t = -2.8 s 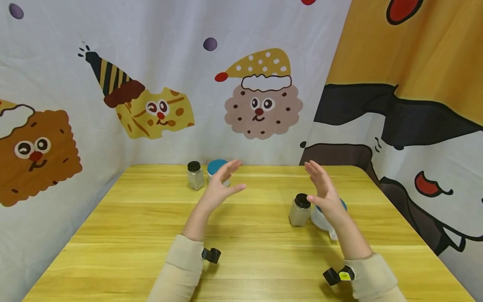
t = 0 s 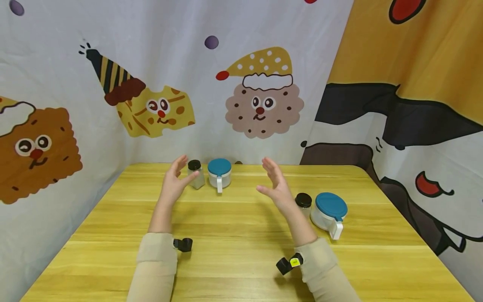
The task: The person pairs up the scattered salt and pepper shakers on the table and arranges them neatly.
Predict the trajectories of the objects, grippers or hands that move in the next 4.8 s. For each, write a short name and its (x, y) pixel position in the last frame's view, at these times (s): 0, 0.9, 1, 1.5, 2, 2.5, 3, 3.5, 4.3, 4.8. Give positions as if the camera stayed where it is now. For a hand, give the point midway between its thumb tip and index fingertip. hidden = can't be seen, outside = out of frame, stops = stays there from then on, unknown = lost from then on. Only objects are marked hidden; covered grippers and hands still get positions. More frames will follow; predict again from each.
right hand: (262, 170) (251, 170) (249, 170) (240, 170) (233, 169) (232, 168) (227, 168) (224, 170) stops

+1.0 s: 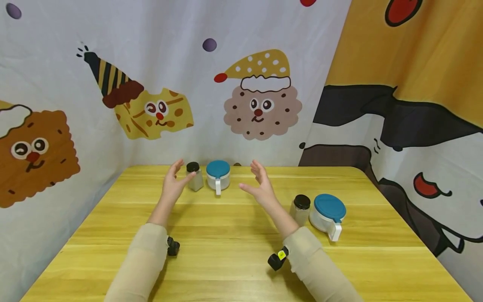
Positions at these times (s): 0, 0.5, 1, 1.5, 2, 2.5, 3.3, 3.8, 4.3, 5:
right hand: (248, 172) (239, 172) (232, 170) (230, 170) (225, 170) stops

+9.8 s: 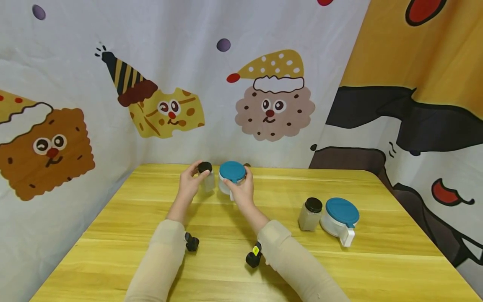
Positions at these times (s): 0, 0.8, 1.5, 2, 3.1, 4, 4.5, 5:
glass shaker with black cap: (206, 178) (207, 179) (207, 183) (208, 185) (209, 190) (213, 193) (216, 197) (218, 199)
white seasoning pot with blue lid: (232, 179) (233, 181) (235, 184) (236, 187) (240, 193) (244, 197) (247, 200) (250, 203)
left hand: (206, 166) (207, 168) (206, 173) (208, 175) (210, 180) (213, 184) (217, 187) (219, 189)
right hand: (236, 172) (236, 174) (239, 178) (240, 180) (243, 187) (248, 192) (250, 196) (254, 197)

